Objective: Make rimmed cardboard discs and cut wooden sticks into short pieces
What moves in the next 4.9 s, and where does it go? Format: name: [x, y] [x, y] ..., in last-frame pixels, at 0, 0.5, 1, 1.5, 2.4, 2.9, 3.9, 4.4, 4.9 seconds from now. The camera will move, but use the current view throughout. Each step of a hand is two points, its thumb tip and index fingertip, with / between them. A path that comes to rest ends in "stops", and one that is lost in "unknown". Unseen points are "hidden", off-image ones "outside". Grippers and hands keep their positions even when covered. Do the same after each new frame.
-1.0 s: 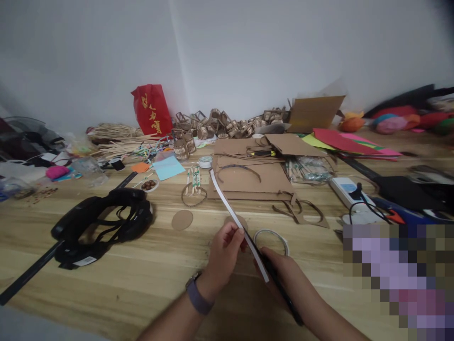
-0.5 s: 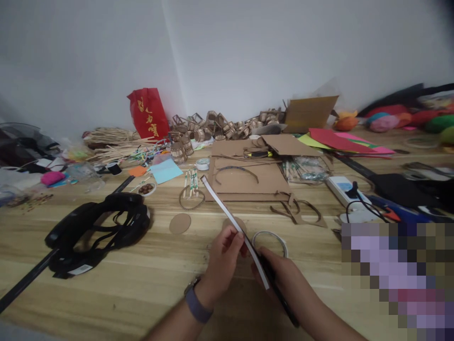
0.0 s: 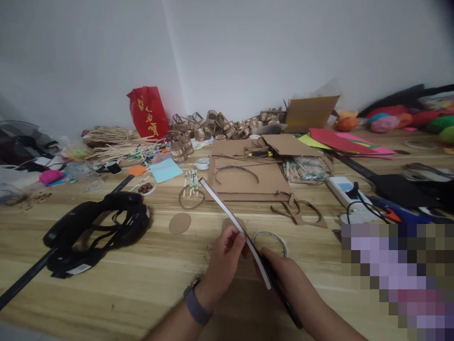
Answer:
cardboard strip with white tape: [240, 230] [238, 231] [241, 234] [242, 235] [242, 237] [243, 237] [250, 248] [249, 250] [252, 253]
right hand: [265, 267]/[249, 262] [267, 277]/[250, 266] [271, 274]/[253, 261] [269, 271]/[253, 264] [276, 272]/[255, 258] [276, 273]/[253, 257] [271, 270]/[253, 260] [273, 268]/[254, 258] [274, 272]/[254, 261]

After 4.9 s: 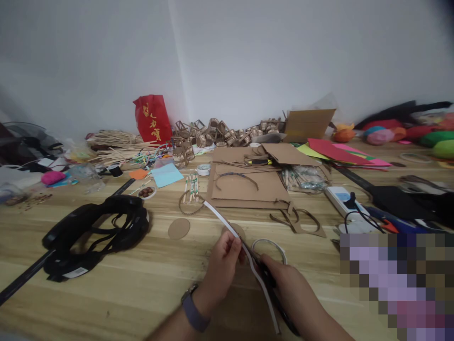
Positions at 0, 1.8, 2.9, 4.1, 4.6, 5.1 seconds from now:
cardboard strip with white tape: [251, 260] [255, 269] [257, 271] [261, 279] [263, 286] [265, 288]

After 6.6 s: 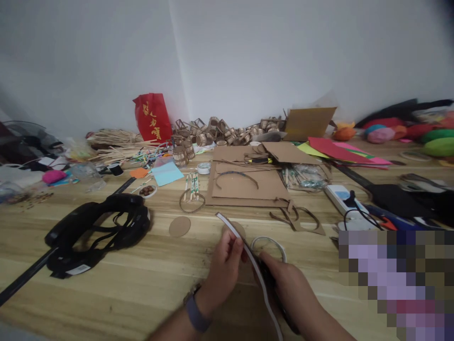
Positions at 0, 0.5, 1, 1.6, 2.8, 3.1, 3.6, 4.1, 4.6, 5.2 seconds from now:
cardboard strip with white tape: [265, 292] [265, 294] [264, 293] [265, 297] [265, 298] [268, 300] [264, 303] [269, 301] [266, 304] [270, 305]

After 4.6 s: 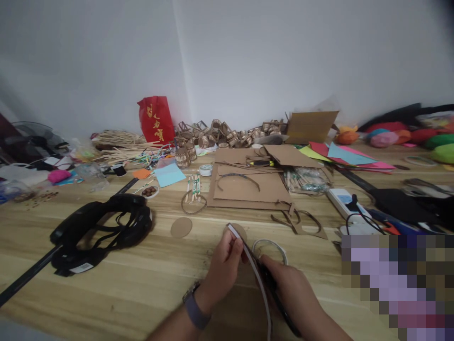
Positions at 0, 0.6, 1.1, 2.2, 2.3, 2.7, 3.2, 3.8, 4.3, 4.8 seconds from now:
cardboard strip with white tape: [267, 306] [270, 307] [270, 309] [269, 308] [268, 309] [273, 309] [269, 311] [265, 313] [274, 317] [267, 316]

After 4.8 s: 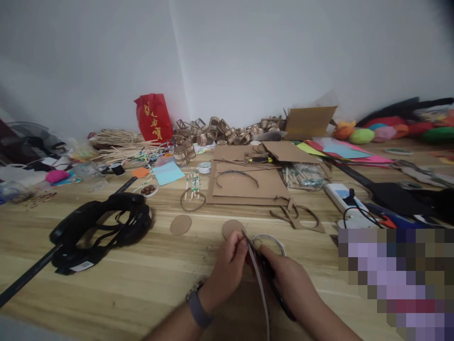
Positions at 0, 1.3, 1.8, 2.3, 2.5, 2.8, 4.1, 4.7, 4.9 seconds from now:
cardboard strip with white tape: [265, 308] [199, 320] [197, 319] [264, 311] [271, 311] [286, 307] [288, 247] [302, 275] [305, 280]
black scissors: [270, 274] [279, 265] [280, 266] [313, 232] [307, 230] [298, 229] [303, 234] stops
left hand: [244, 238]/[245, 250] [251, 245]/[251, 255] [251, 247]/[252, 258] [250, 240]/[246, 243] [253, 241]/[245, 245] [254, 241]/[247, 249] [243, 247]/[245, 259] stops
right hand: [274, 269]/[253, 255] [267, 266]/[264, 264] [265, 266]/[268, 269] [303, 229]/[309, 227] [303, 232]/[306, 228] [300, 231]/[300, 230] [251, 249]/[245, 251] [255, 250]/[250, 256] [255, 248]/[249, 254]

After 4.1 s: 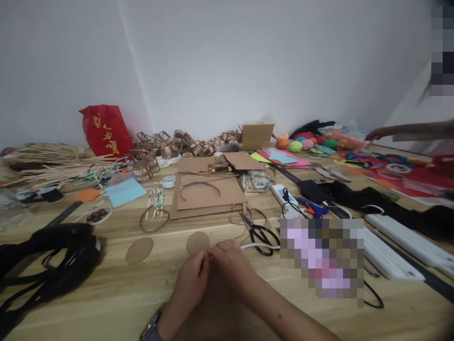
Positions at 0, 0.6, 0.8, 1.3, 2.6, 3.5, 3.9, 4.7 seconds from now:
cardboard strip with white tape: [245, 247] [257, 270] [258, 274] [266, 286] [259, 269] [253, 259] [253, 255] [253, 250]
left hand: [206, 258]/[208, 270] [207, 262]/[211, 271] [206, 259]/[210, 268] [210, 255]/[212, 256] [210, 264]/[213, 269] stops
right hand: [214, 258]/[210, 262] [217, 258]/[213, 265] [217, 256]/[212, 263] [216, 251]/[212, 252] [219, 258]/[213, 260] [219, 257]/[213, 260] [219, 257]/[213, 259] [220, 257]/[217, 262]

